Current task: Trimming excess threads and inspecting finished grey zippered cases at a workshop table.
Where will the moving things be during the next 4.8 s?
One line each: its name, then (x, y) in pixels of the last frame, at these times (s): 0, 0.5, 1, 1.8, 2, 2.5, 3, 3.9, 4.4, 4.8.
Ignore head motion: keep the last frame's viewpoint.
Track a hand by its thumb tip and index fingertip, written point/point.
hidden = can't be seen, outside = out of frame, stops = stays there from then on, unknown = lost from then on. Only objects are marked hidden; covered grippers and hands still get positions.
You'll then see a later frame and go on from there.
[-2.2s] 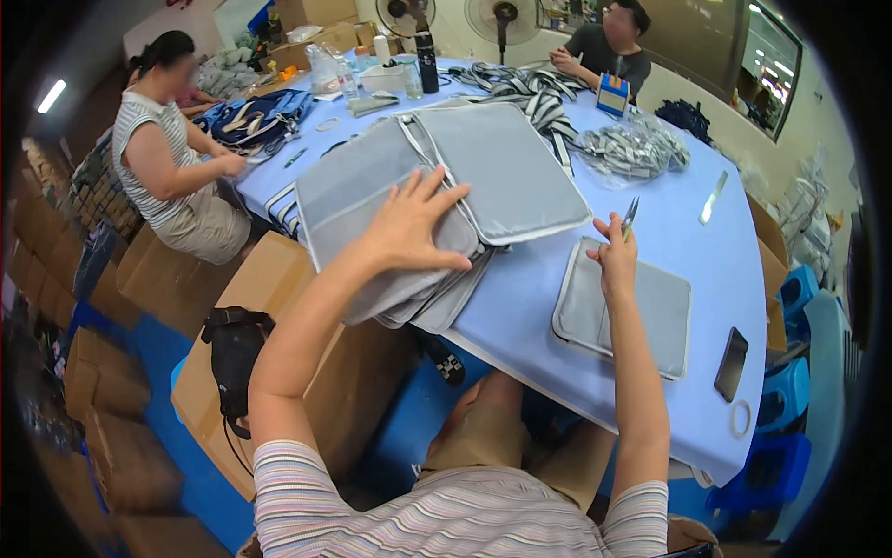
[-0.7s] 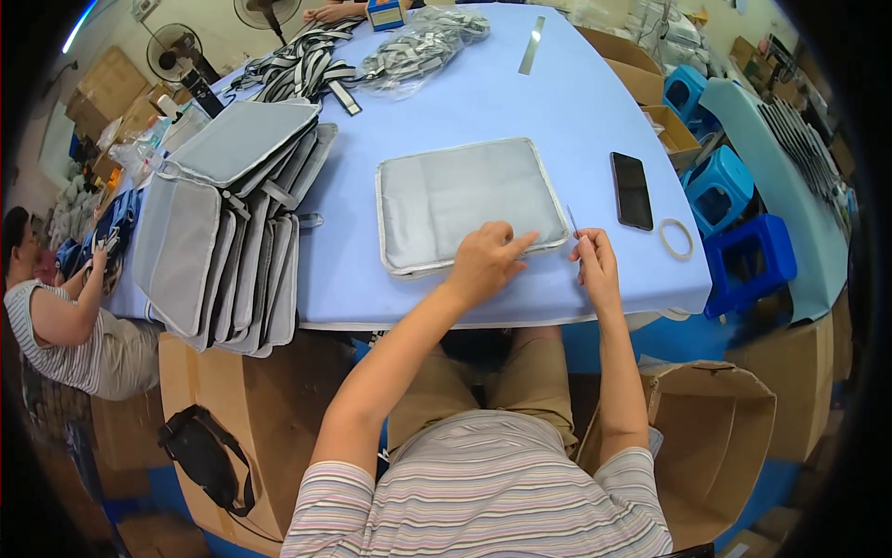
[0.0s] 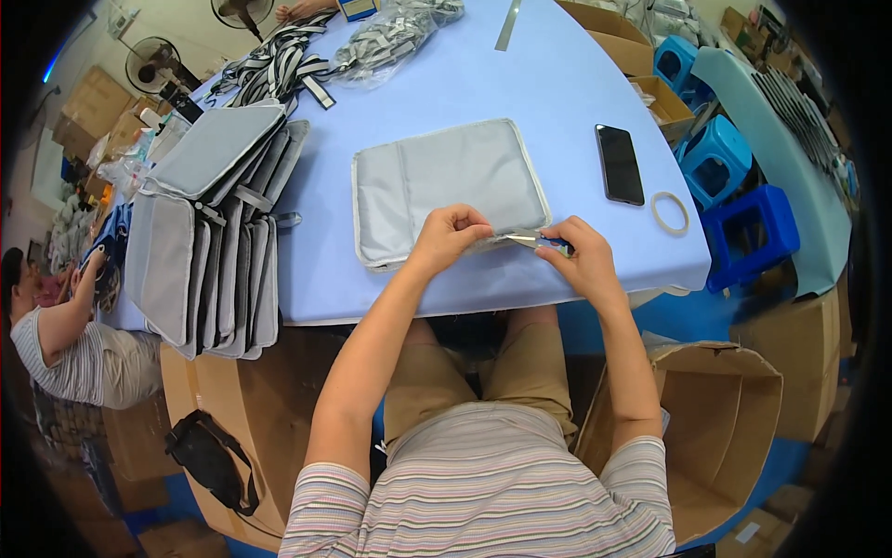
thread snips: (538, 241) (528, 244) (515, 245) (502, 249) (540, 236) (547, 242) (557, 239) (537, 241) (547, 247) (538, 251)
left hand: (487, 229)/(485, 231) (488, 230)/(485, 230) (488, 228)/(486, 228) (476, 224)/(478, 229) (478, 227)/(482, 236) (495, 249)/(498, 236) (493, 250)/(489, 235) (493, 251)/(488, 232) (486, 240)/(489, 228) (482, 237)/(488, 230)
right hand: (542, 251)/(549, 233) (528, 251)/(535, 240) (518, 254)/(526, 239) (502, 256)/(509, 243) (540, 244)/(549, 233) (552, 251)/(559, 235) (559, 246)/(564, 230) (540, 249)/(542, 232) (547, 254)/(554, 236) (543, 259)/(548, 241)

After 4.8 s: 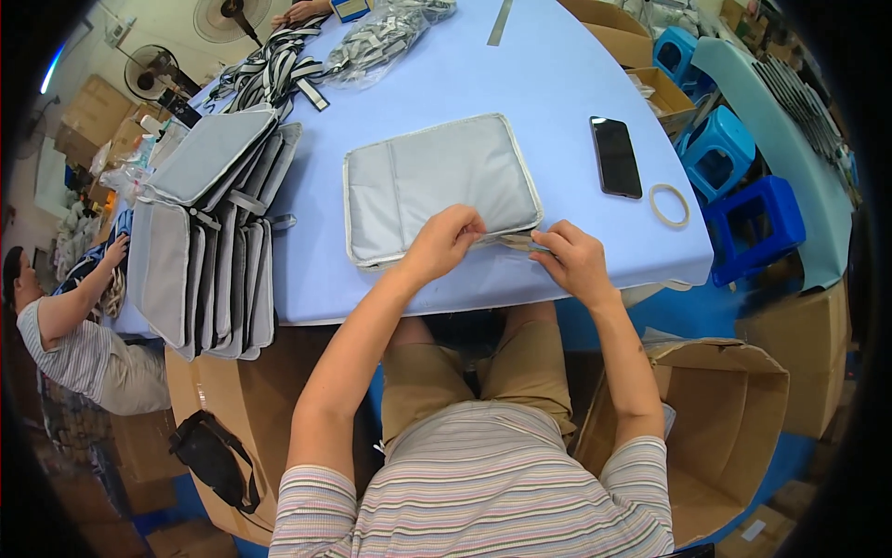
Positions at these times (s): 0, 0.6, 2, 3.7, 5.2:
thread snips: (530, 247) (550, 248) (541, 236) (503, 231) (493, 244)
left hand: (474, 234)/(479, 227) (484, 245)/(491, 252) (466, 234)/(464, 225) (450, 240)/(464, 222) (440, 243)/(440, 217)
right hand: (536, 255)/(540, 236) (550, 255)/(557, 235) (546, 241)/(547, 219) (511, 239)/(497, 230) (501, 251)/(498, 239)

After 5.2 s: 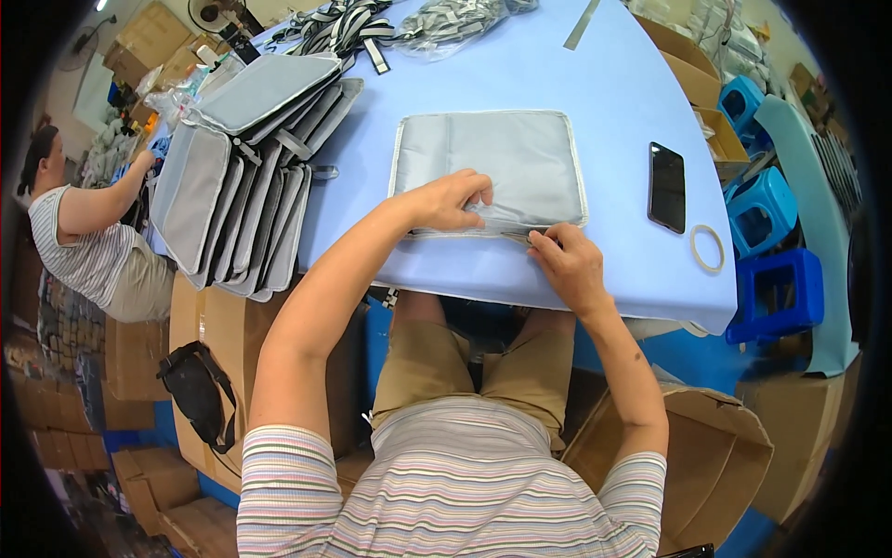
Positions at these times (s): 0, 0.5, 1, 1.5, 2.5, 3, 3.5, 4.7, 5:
thread snips: (531, 241) (533, 248) (520, 243) (533, 250) (518, 244) (506, 259) (497, 282) (525, 256) (539, 258)
left hand: (479, 227)/(485, 202) (481, 224)/(486, 203) (481, 223)/(484, 204) (481, 222)/(484, 203) (482, 222)/(484, 204) (482, 222)/(484, 205) (488, 224)/(479, 204) (503, 241)/(483, 201) (493, 248)/(482, 203)
right hand: (537, 250)/(537, 237) (535, 259)/(541, 243) (523, 251)/(527, 237) (534, 264)/(541, 247) (520, 251)/(527, 239) (515, 264)/(520, 248) (507, 296)/(506, 272) (528, 264)/(537, 230) (537, 268)/(530, 237)

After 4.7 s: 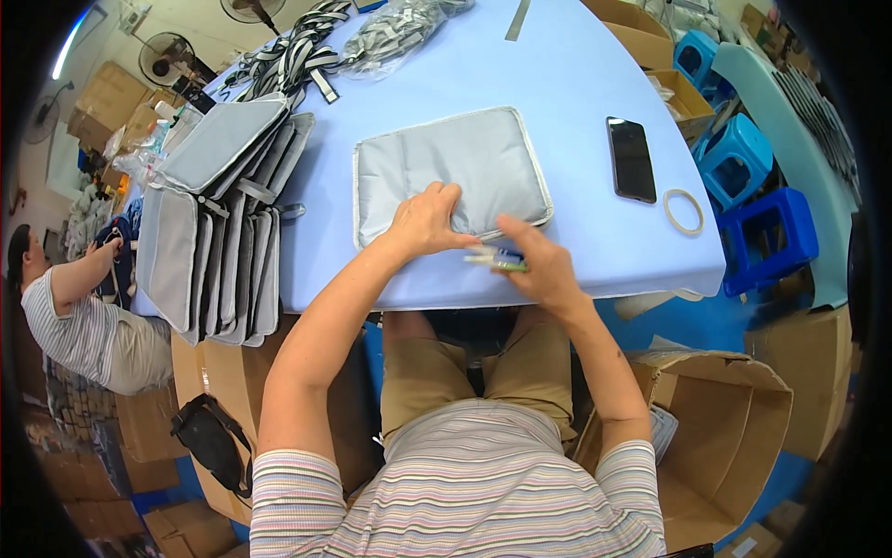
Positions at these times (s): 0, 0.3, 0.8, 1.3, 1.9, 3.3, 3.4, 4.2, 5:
grey zippered case: (449, 173) (448, 175) (448, 176) (449, 175) (449, 174) (431, 184) (430, 183) (444, 178) (444, 175)
thread snips: (498, 259) (511, 259) (509, 259) (533, 252) (524, 242) (623, 233) (620, 232) (465, 235) (468, 228)
left hand: (475, 248)/(448, 212) (466, 256)/(448, 214) (463, 255)/(449, 213) (467, 229)/(449, 212) (467, 230)/(448, 214) (372, 232)/(374, 240) (357, 228)/(359, 236) (394, 239)/(371, 220) (398, 238)/(376, 221)
right hand: (502, 267)/(504, 231) (512, 268)/(498, 240) (506, 264)/(512, 224) (532, 261)/(547, 241) (530, 250)/(540, 238) (630, 217)/(630, 209) (624, 215)/(624, 208) (472, 243)/(479, 225) (463, 234)/(470, 220)

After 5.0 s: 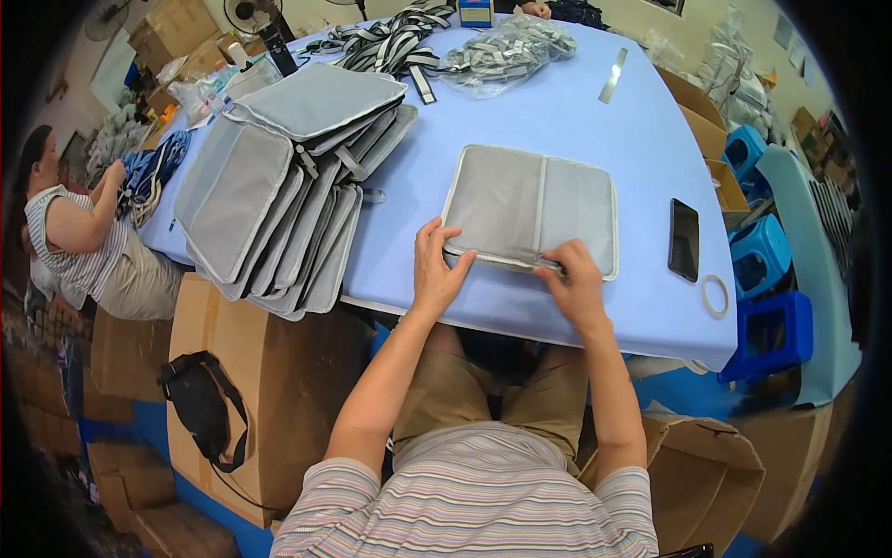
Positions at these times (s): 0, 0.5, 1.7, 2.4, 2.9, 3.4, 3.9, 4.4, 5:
grey zippered case: (532, 209) (533, 213) (528, 213) (531, 212) (541, 221) (518, 212) (502, 183) (512, 206) (532, 234)
thread snips: (546, 264) (662, 268) (669, 270) (674, 266) (663, 258) (644, 260) (645, 260) (658, 250) (614, 247)
left hand: (473, 254)/(456, 232) (475, 248)/(460, 231) (475, 251)/(462, 233) (481, 259)/(475, 227) (462, 255)/(455, 243) (464, 256)/(475, 237) (430, 246)/(435, 227) (439, 260)/(447, 237) (451, 274)/(469, 256)
right hand: (540, 268)/(550, 258) (665, 262)/(659, 256) (673, 268)/(667, 261) (671, 270)/(667, 262) (652, 268)/(656, 259) (641, 261)/(624, 252) (639, 262)/(624, 253) (647, 252)/(634, 241) (610, 254)/(606, 244)

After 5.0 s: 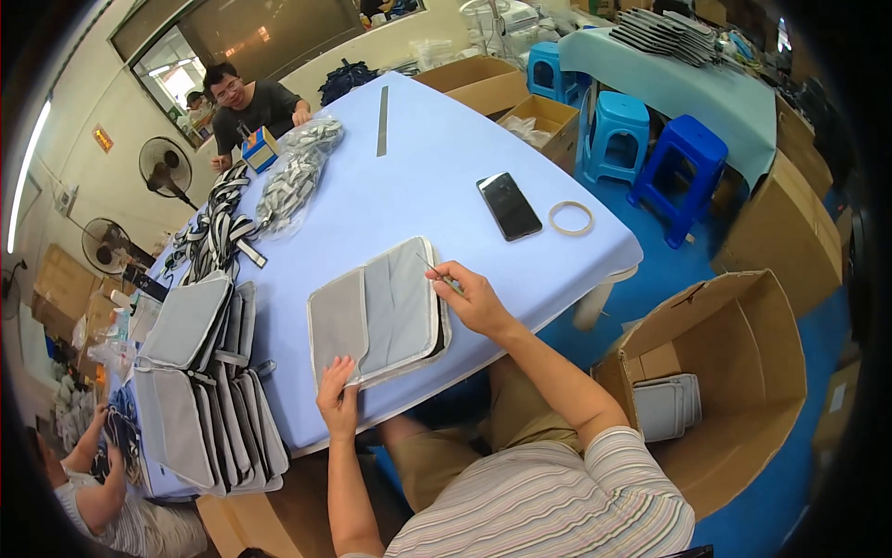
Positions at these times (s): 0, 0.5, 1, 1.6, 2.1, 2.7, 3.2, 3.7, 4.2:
grey zippered case: (376, 315) (398, 331) (378, 388) (357, 255) (362, 305) (328, 311) (348, 301) (349, 270) (131, 278)
thread snips: (439, 273) (440, 257) (442, 236) (510, 216) (492, 236) (461, 270) (495, 257) (515, 246) (507, 244)
left hand: (353, 382)/(352, 362) (371, 393)/(373, 377) (326, 331)/(318, 313) (316, 372)/(319, 375) (343, 402)/(342, 409) (342, 346)/(355, 328) (367, 347)/(362, 340) (357, 303)/(373, 297) (175, 312)/(199, 294)
right hand: (438, 282)/(433, 276) (438, 271)/(443, 249) (431, 263)/(414, 241) (487, 220)/(487, 207) (483, 247)/(485, 232) (452, 286)/(444, 278) (476, 268)/(476, 260) (499, 252)/(497, 240) (494, 245)/(491, 232)

